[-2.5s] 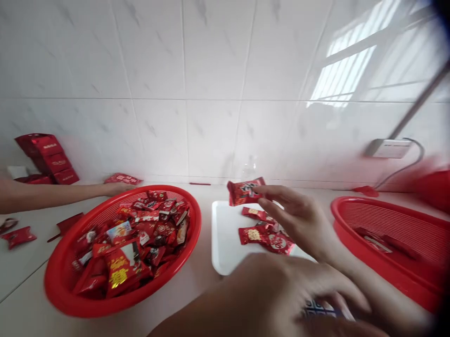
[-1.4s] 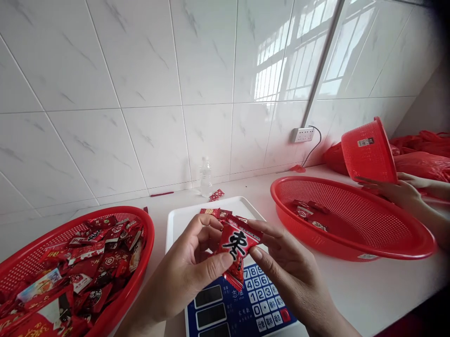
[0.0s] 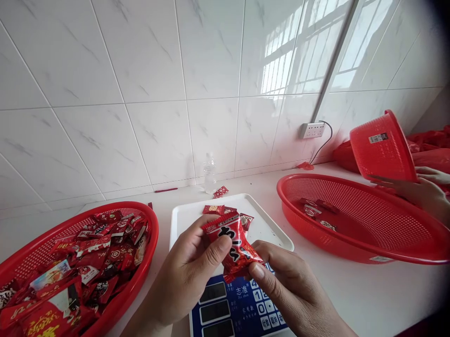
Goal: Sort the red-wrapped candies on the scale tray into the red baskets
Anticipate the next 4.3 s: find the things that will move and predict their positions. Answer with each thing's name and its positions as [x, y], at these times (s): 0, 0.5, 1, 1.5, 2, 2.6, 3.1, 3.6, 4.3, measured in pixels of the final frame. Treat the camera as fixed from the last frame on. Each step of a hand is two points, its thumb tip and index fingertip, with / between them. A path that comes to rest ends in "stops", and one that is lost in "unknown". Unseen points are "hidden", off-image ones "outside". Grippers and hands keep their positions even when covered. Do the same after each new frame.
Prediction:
red date candy packet with large black character: [233, 245] [233, 246] [231, 244] [231, 243] [228, 245] [228, 253] [230, 250] [227, 245] [194, 235]
bunch of red patterned candies: [245, 222] [245, 222] [245, 222] [245, 222] [245, 222] [245, 222] [245, 222] [245, 222] [236, 228]
left hand: [229, 232]/[232, 220] [230, 234]/[234, 219] [231, 231]/[238, 224] [226, 227]/[237, 223] [216, 220]/[219, 243] [208, 218]/[206, 255] [204, 218]/[212, 247] [207, 215]/[206, 238] [186, 219]/[190, 217]
right hand: [245, 262]/[242, 281] [244, 263]/[239, 279] [244, 262]/[238, 279] [243, 262]/[237, 277] [242, 263]/[243, 288] [245, 265]/[243, 290] [246, 263]/[246, 288] [242, 262]/[239, 285] [238, 244]/[229, 234]

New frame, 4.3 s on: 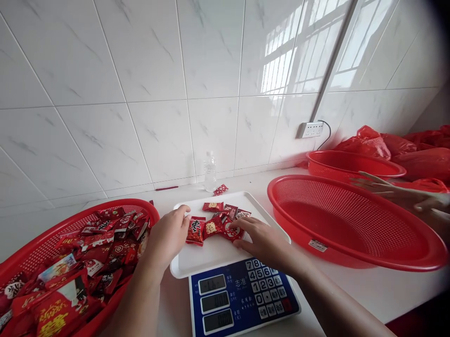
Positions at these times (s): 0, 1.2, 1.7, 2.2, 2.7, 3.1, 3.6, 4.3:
bunch of red patterned candies: [236, 225] [229, 217] [231, 217] [268, 221] [312, 224] stops
left hand: [188, 215]/[191, 214] [199, 229]/[203, 213] [197, 233]/[200, 213] [202, 241]/[204, 217] [201, 239]/[201, 216] [200, 239]/[202, 217] [196, 238]/[203, 220] [197, 235]/[197, 223]
right hand: [237, 239]/[229, 230] [228, 223]/[225, 214] [226, 225]/[221, 210] [245, 204]/[242, 199] [233, 231]/[224, 212] [225, 224]/[217, 227] [285, 197]/[278, 191] [196, 234]/[193, 225]

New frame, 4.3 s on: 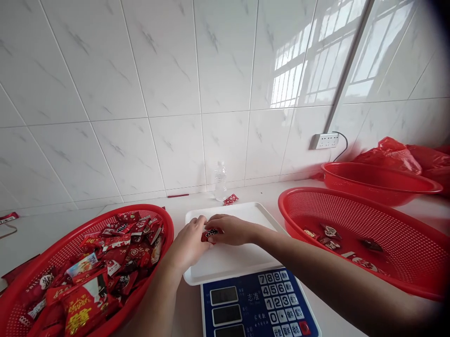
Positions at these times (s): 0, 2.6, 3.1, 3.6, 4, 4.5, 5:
flat red packet with gold characters and flowers: hidden hidden hidden [233, 241] [251, 251] stops
small dark red and black candy: hidden hidden hidden [200, 219] [225, 231] [232, 229] [232, 229]
left hand: [209, 243]/[210, 231] [147, 261]/[148, 262] unknown

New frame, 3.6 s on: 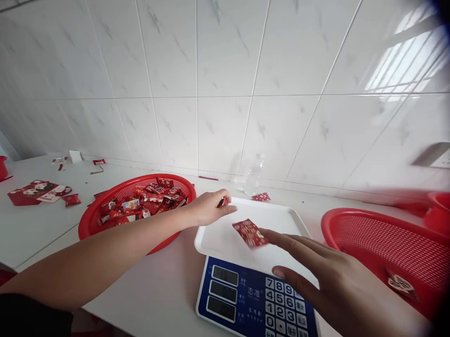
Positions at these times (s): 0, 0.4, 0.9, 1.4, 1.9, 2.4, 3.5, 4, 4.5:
flat red packet with gold characters and flowers: [250, 233] [271, 251] stops
small dark red and black candy: [222, 201] [245, 222] [254, 222] stops
small orange-red candy: hidden hidden hidden hidden hidden hidden [220, 210] [232, 219] [238, 210]
left hand: [235, 208]/[228, 206] [257, 240]/[250, 214] [230, 210]/[233, 200] [172, 231]/[175, 213] [175, 228]/[181, 217] [168, 204]/[172, 195] [229, 201]/[231, 197] [234, 214]/[241, 206] [281, 249]/[268, 220]
right hand: [278, 260]/[258, 230] [300, 252]/[280, 221] [297, 257]/[276, 221] [287, 255]/[269, 221] [282, 262]/[260, 228] [282, 261]/[261, 228] [297, 245]/[279, 215] [306, 245]/[285, 214] [309, 246]/[289, 214]

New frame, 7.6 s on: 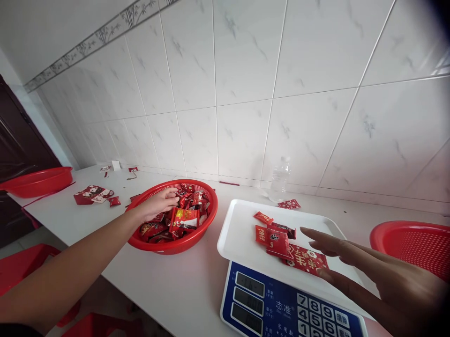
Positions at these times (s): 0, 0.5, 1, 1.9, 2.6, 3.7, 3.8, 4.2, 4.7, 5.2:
shiny red wedding candy with cartoon couple: hidden hidden [185, 198] [335, 266] [361, 256] [311, 241] [308, 240] [306, 243] [302, 240] [308, 239]
left hand: [179, 198]/[179, 195] [165, 218]/[163, 215] [190, 196]/[190, 196] [332, 281]/[316, 217] [322, 263]/[304, 210] [287, 232]/[282, 225] [284, 231]/[279, 223] [276, 228]/[275, 220] [272, 225]/[271, 216] [277, 226]/[280, 222]

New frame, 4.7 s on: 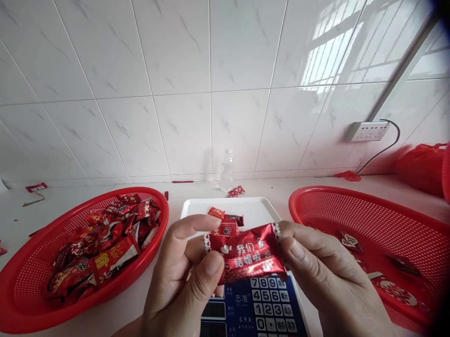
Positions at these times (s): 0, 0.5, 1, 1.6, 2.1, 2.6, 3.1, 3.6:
left hand: [214, 246]/[214, 227] [218, 247]/[223, 235] [228, 256]/[224, 231] [228, 254]/[242, 258] outside [110, 279]/[114, 271] [110, 242]/[108, 212] [96, 288]/[95, 255]
right hand: [278, 245]/[269, 278] [278, 266]/[270, 267] [266, 248]/[266, 258] [264, 234]/[264, 240] [270, 229]/[270, 240] [248, 250]/[245, 244] [252, 252]/[246, 248] [248, 263]/[238, 252]

